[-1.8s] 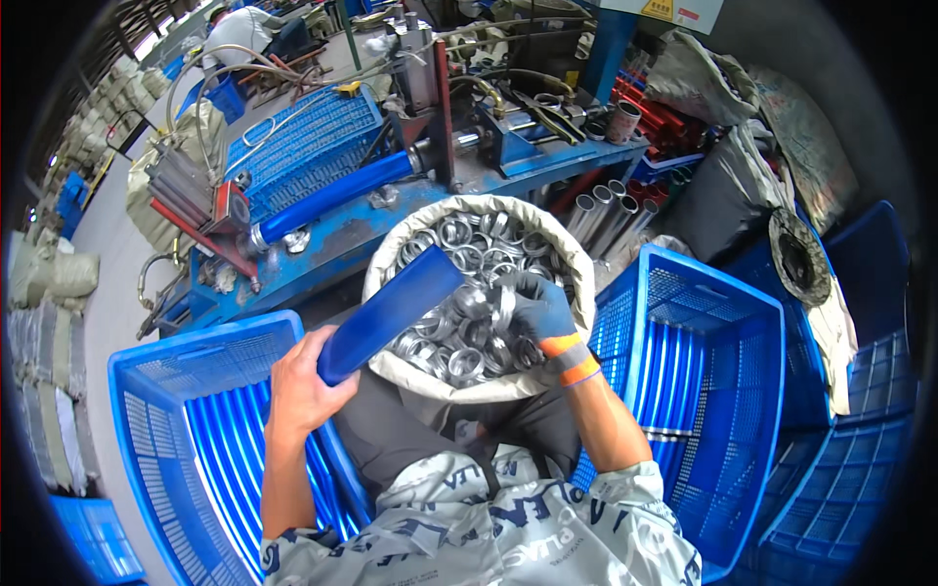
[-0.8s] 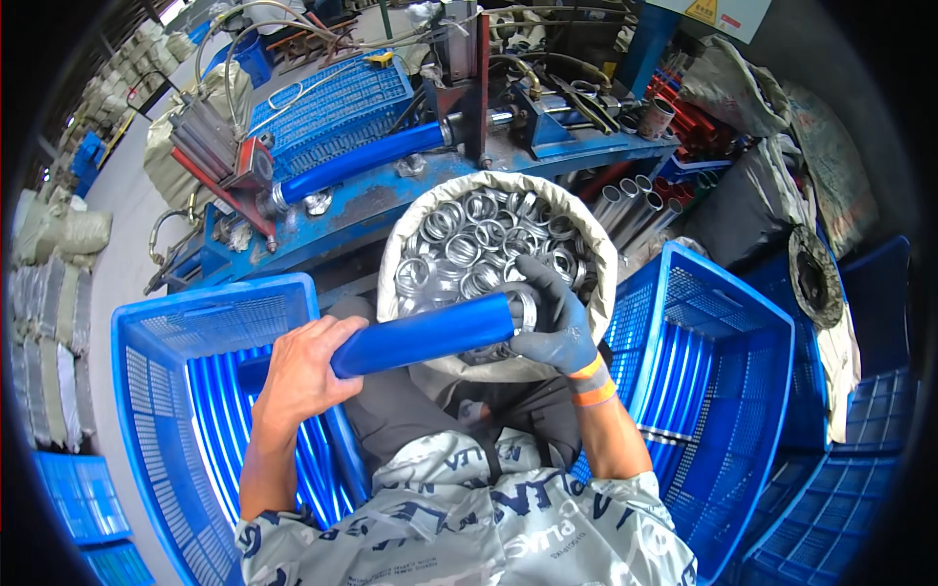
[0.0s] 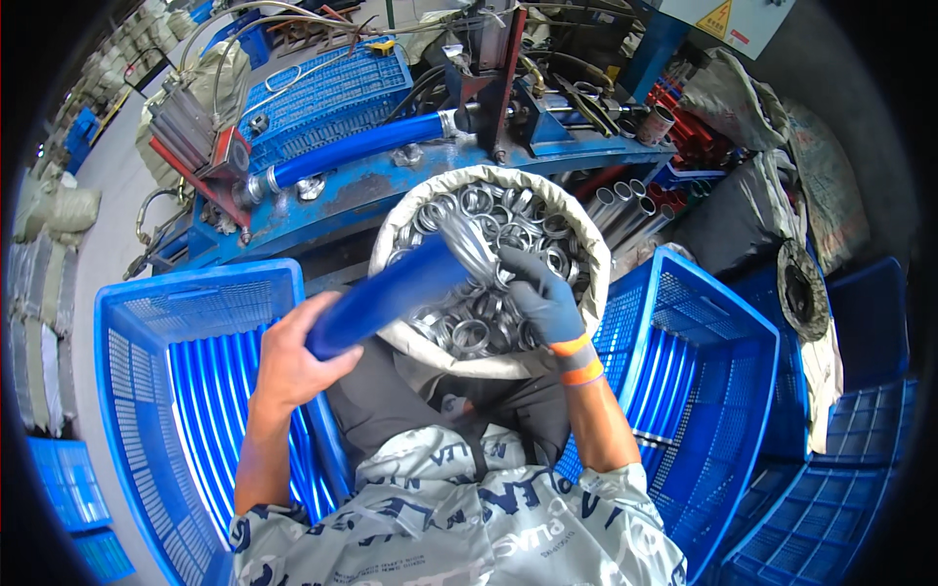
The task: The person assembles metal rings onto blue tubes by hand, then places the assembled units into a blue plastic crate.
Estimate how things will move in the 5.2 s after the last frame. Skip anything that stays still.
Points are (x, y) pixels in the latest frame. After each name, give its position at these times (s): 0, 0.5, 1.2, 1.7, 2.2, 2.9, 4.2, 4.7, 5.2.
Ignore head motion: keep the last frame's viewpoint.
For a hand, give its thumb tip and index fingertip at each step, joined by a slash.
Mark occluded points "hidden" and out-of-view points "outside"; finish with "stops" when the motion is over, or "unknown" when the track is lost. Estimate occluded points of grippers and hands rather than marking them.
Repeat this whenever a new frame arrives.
blue metal tube: (356, 145) (356, 145) (356, 145) (356, 145) (316, 153) (653, 59) (684, 491) (639, 487) hidden
blue metal tube: (366, 311) (313, 324) (348, 308) (317, 293) (259, 286) (350, 142) (365, 138) stops
silver threaded ring: (469, 249) (157, 313) (210, 334) (186, 321) (167, 356) (242, 185) hidden hidden hidden
silver threaded ring: hidden (508, 277) (486, 283) (455, 268) (347, 224) (474, 123) hidden hidden hidden
left hand: (351, 350)/(339, 297) (280, 325)/(286, 292) (302, 313)/(321, 289) (289, 300)/(302, 277) (225, 309)/(249, 287) (338, 142)/(344, 144) (327, 152)/(334, 157) (264, 212)/(263, 211) (295, 366)/(290, 370)
right hand: (510, 288)/(505, 255) (488, 288)/(500, 273) (482, 307)/(484, 258) (449, 297)/(453, 244) (376, 152)/(378, 114) (556, 191)/(577, 156) (655, 532)/(676, 533) (616, 518)/(635, 525) (663, 422)/(668, 421)

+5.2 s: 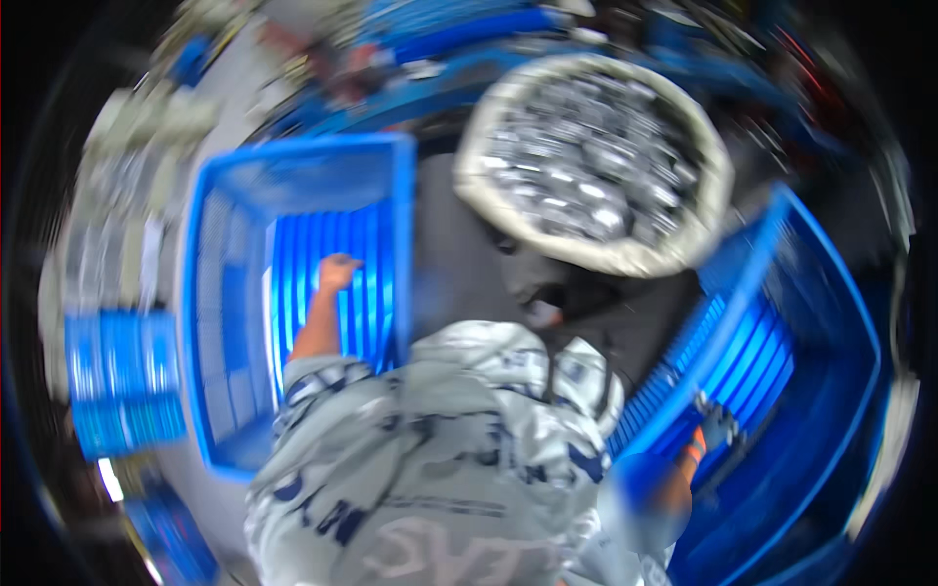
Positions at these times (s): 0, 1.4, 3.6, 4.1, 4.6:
blue metal tube: hidden (333, 326) (438, 177) (406, 177) (408, 183)
silver threaded ring: hidden hidden (521, 113) (250, 137) (253, 144)
silver threaded ring: hidden hidden (594, 152) (565, 167) (563, 161)
silver threaded ring: hidden hidden (627, 190) (586, 216) (590, 217)
left hand: (360, 258)/(354, 263) (336, 354)/(322, 356) (407, 182)/(404, 128) (335, 137)/(372, 124) (360, 146)/(378, 133)
right hand: (721, 407)/(726, 408) (573, 178)/(579, 164) (618, 158)/(577, 144) (549, 198)/(567, 153) (562, 182)/(571, 139)

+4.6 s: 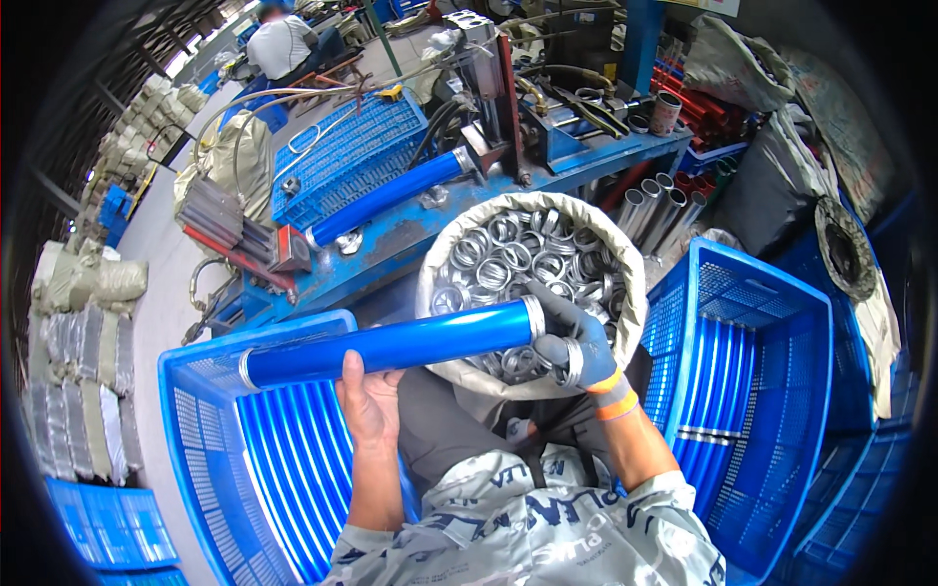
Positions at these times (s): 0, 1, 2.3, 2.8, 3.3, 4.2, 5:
blue metal tube: (388, 195) (372, 202) (817, 316) (752, 461) (727, 491) hidden hidden
blue metal tube: (388, 344) (310, 383) (380, 199) stops
silver threaded ring: (311, 237) (295, 237) (870, 193) (772, 410) (746, 445) hidden hidden
silver threaded ring: (246, 369) (236, 438) (309, 246) hidden hidden hidden hidden
silver threaded ring: (535, 318) (393, 326) (472, 163) hidden hidden hidden hidden
left hand: (350, 353)/(357, 326) (290, 407)/(306, 385) (365, 191)/(376, 203) (332, 263)/(342, 258) (307, 338)/(301, 338) (406, 503)/(400, 506) (380, 464)/(377, 474)
right hand: (542, 346)/(533, 287) (423, 190)/(410, 162) (778, 371)/(799, 360) (733, 499)/(753, 498) (710, 523)/(727, 522) (699, 356)/(708, 340) (574, 306)/(576, 279)

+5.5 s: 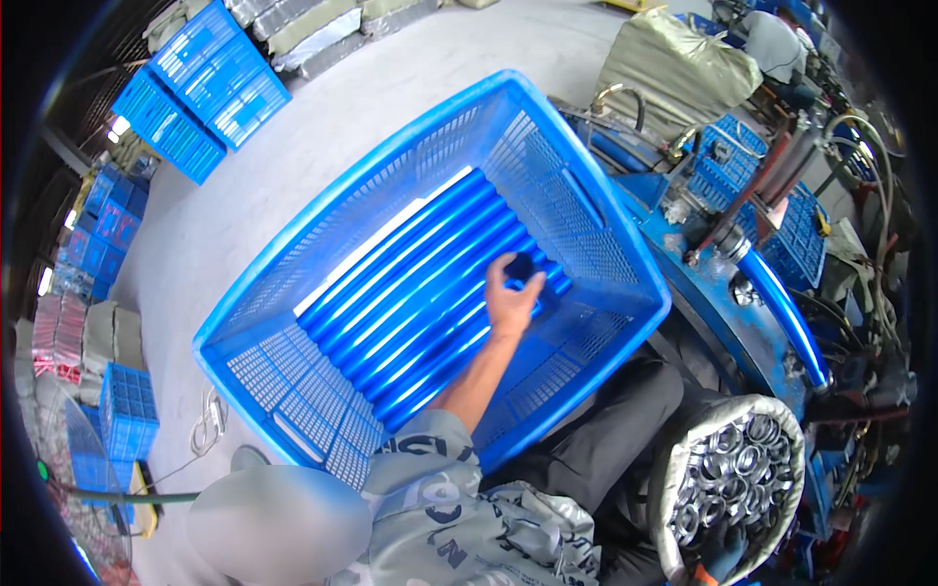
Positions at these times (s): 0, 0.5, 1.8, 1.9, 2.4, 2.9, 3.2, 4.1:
blue metal tube: (517, 272) (685, 441) (686, 469) (689, 467) (693, 406) (689, 438) (688, 437) (611, 335)
silver threaded ring: hidden (784, 294) (784, 294) (784, 294) (784, 294) (784, 294) (784, 294) (743, 238)
silver threaded ring: hidden (841, 412) (841, 412) (841, 412) (841, 412) (841, 412) (841, 412) (827, 365)
silver threaded ring: hidden (739, 531) (728, 536) (729, 533) (761, 263) (664, 351) (662, 346) (493, 268)
silver threaded ring: hidden hidden hidden hidden (710, 513) (738, 534) (734, 531) (709, 391)
left hand: (544, 279)/(517, 261) (679, 457)/(723, 432) (681, 493)/(724, 483) (683, 493)/(726, 483) (737, 381)/(739, 362) (695, 418)/(701, 410) (695, 420)/(699, 405) (579, 325)/(596, 319)
right hand: (730, 532)/(733, 525) (743, 550)/(753, 508) (706, 553)/(748, 519) (707, 550)/(747, 517) (692, 533)/(702, 522) (726, 543)/(750, 523) (719, 544)/(745, 518) (794, 332)/(815, 307)

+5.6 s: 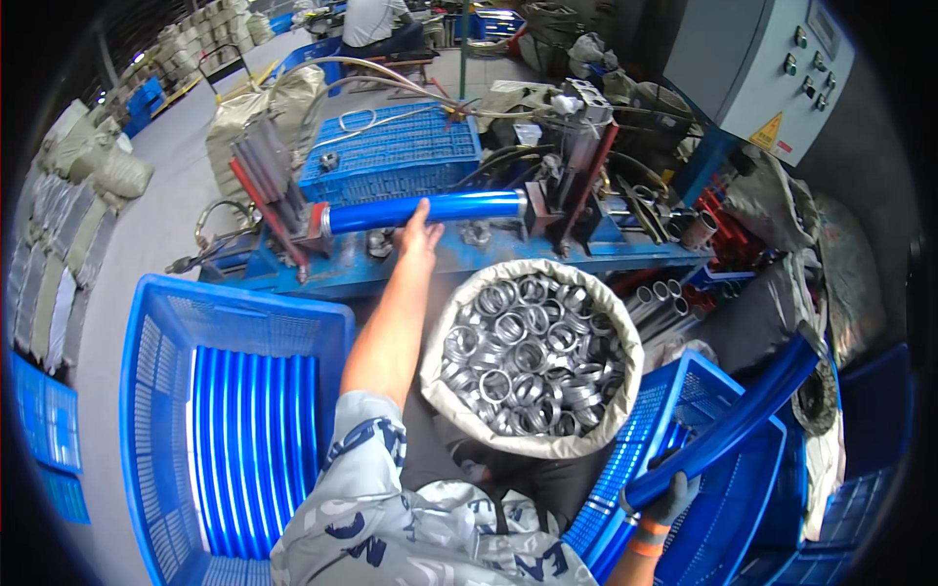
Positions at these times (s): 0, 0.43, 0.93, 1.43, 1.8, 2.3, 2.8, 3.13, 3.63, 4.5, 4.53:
blue metal tube: (728, 428) (727, 428) (702, 520) (605, 562) (584, 527) (631, 450) hidden hidden hidden hidden hidden
silver threaded ring: (811, 337) (805, 333) (746, 477) hidden hidden hidden hidden hidden hidden hidden hidden
left hand: (432, 203)/(422, 210) (422, 207)/(419, 221) (381, 240)/(388, 239) (381, 311)/(374, 301) (384, 315)/(377, 306) (328, 348)/(323, 343) (298, 479)/(282, 477) (348, 506)/(333, 507) (314, 450)/(292, 448) (318, 428)/(309, 433) (317, 429)/(308, 434)
right hand: (684, 476)/(691, 445) (681, 477)/(689, 453) (673, 548)/(696, 546) (583, 583)/(596, 584) (565, 547)/(581, 545) (604, 470)/(622, 471) (654, 408)/(659, 396) (563, 395)/(570, 358) (533, 394)/(538, 360) (519, 368)/(517, 332) (519, 365)/(518, 330)

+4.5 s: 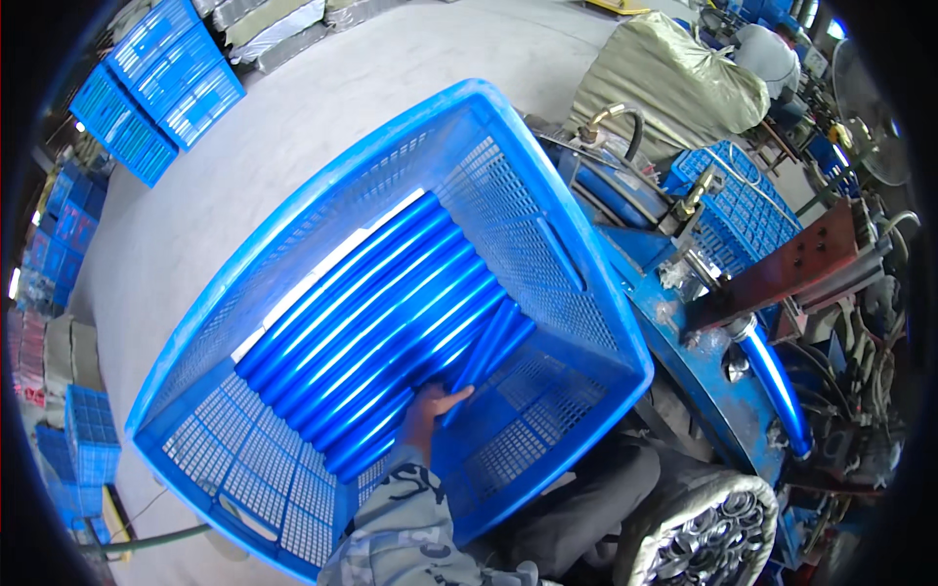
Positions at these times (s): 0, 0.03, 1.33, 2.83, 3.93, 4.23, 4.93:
blue metal tube: (481, 352) (479, 351) (730, 538) outside outside outside outside
blue metal tube: (500, 355) (499, 354) (720, 552) (729, 575) stops
silver threaded ring: hidden hidden hidden outside outside outside (782, 563)
left hand: (478, 396)/(458, 380) (476, 396)/(456, 380) (640, 557)/(719, 526) outside outside/(701, 584) outside/(708, 585) outside
right hand: (691, 563)/(721, 541) (693, 561)/(723, 540) outside outside outside outside outside

